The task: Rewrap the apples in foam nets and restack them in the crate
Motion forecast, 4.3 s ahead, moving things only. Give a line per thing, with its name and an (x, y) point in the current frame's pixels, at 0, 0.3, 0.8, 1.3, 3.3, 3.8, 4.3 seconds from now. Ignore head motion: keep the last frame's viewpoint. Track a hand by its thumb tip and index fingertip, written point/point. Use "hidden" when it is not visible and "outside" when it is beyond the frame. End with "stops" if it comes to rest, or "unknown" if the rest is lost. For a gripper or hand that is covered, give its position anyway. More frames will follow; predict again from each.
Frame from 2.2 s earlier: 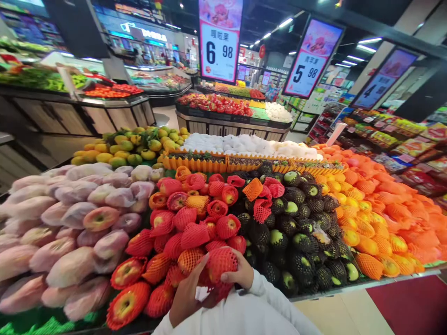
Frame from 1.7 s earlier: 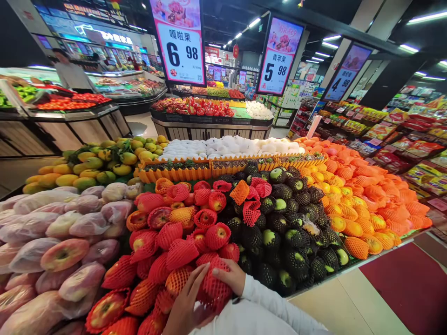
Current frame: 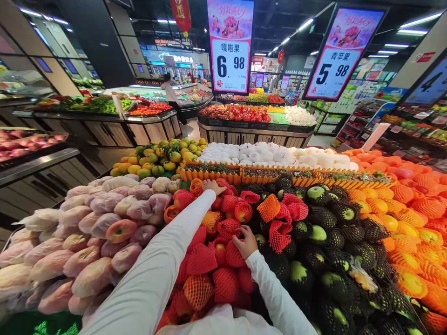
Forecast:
apple in red foam net: (243, 212) (243, 212) (243, 212) hidden (216, 220) hidden hidden
yellow apple: hidden hidden hidden hidden hidden (262, 204) (257, 237)
left hand: (226, 188)/(214, 184) (231, 192)/(227, 187) unknown
right hand: (234, 236)/(233, 234) (234, 237)/(238, 227) (235, 237)/(246, 221) (234, 234)/(242, 222) (231, 216)/(239, 211) (253, 208)/(261, 204) (247, 247)/(258, 230)

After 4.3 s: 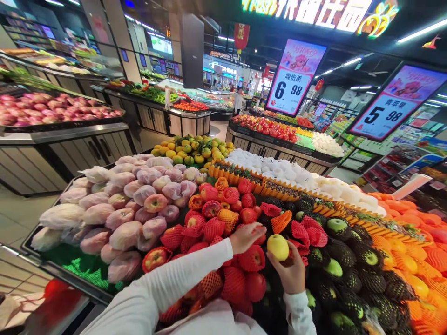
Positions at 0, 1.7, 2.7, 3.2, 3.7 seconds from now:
yellow apple: (278, 248) (206, 320) (207, 296) (217, 328) outside
red foam net: (300, 233) (230, 328) outside outside outside
right hand: (268, 254)/(279, 242) (243, 320)/(239, 305) outside (229, 325)/(232, 324) (234, 318)/(234, 312)

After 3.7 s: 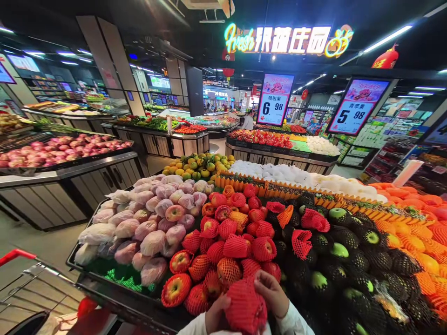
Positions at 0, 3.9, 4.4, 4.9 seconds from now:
yellow apple: (244, 305) hidden (213, 204) (209, 210)
red foam net: (246, 306) hidden (213, 204) (209, 210)
right hand: (255, 284)/(254, 287) (251, 283)/(257, 262) (253, 284)/(258, 264) (264, 225)/(263, 218)

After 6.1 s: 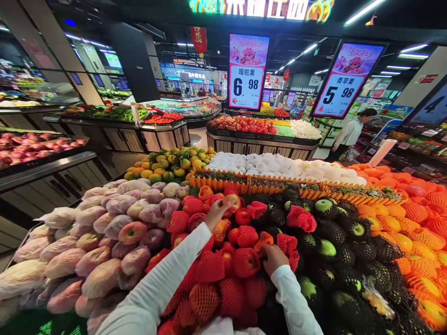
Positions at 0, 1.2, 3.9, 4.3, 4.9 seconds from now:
red apple: (231, 204) outside (213, 326) (212, 317) (226, 315)
orange foam net: (263, 243) outside outside (209, 334) (225, 316)
left hand: (234, 203)/(230, 203) outside (186, 334)/(215, 317) unknown
right hand: (269, 260)/(260, 250) (229, 322)/(222, 309) (218, 329)/(220, 308) outside/(229, 303) outside/(226, 297)

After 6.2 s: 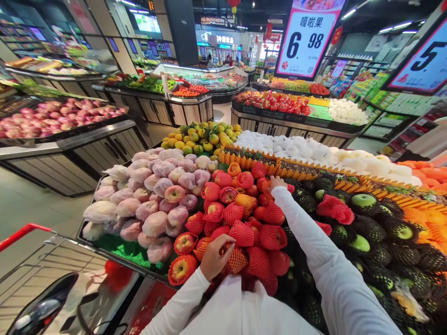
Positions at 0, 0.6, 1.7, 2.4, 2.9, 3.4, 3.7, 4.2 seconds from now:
red apple: (265, 198) hidden hidden (239, 232) (239, 298) (225, 328) outside outside
red foam net: (323, 229) (323, 229) (323, 229) (323, 229) (316, 234) (265, 334) outside outside
left hand: (233, 245)/(235, 244) (225, 239)/(227, 237) (228, 242)/(232, 241) unknown
right hand: (267, 189)/(270, 180) (254, 191)/(252, 185) (257, 198)/(251, 179) (239, 250)/(236, 213) (316, 244)/(321, 241) outside outside outside

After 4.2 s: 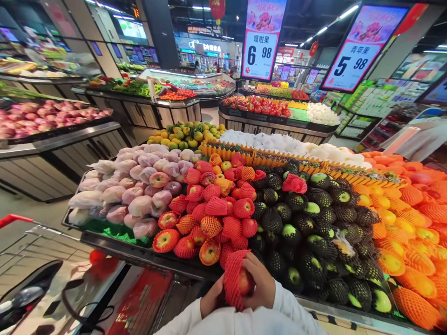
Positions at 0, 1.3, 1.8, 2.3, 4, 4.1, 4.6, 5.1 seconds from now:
red apple: (240, 280) (243, 187) (239, 185) stops
red foam net: (235, 277) (243, 186) (239, 186) stops
red apple: hidden hidden hidden hidden (201, 234) (200, 241) (212, 261) (246, 264)
red foam net: (259, 174) (259, 174) (259, 174) (259, 174) (233, 232) (226, 240) (229, 263) (256, 259)
left hand: (223, 282)/(239, 276) (237, 193)/(246, 179) (218, 180)/(221, 176) (222, 179)/(224, 171) (186, 253)/(213, 226) (185, 260)/(211, 230) (211, 287)/(220, 245) (254, 281)/(244, 247)
right hand: (235, 303)/(232, 268) (231, 235)/(243, 219) (231, 235)/(242, 219) (230, 235)/(242, 220) (225, 225)/(226, 228) (225, 237)/(225, 240) (229, 264)/(229, 267) (259, 274)/(256, 275)

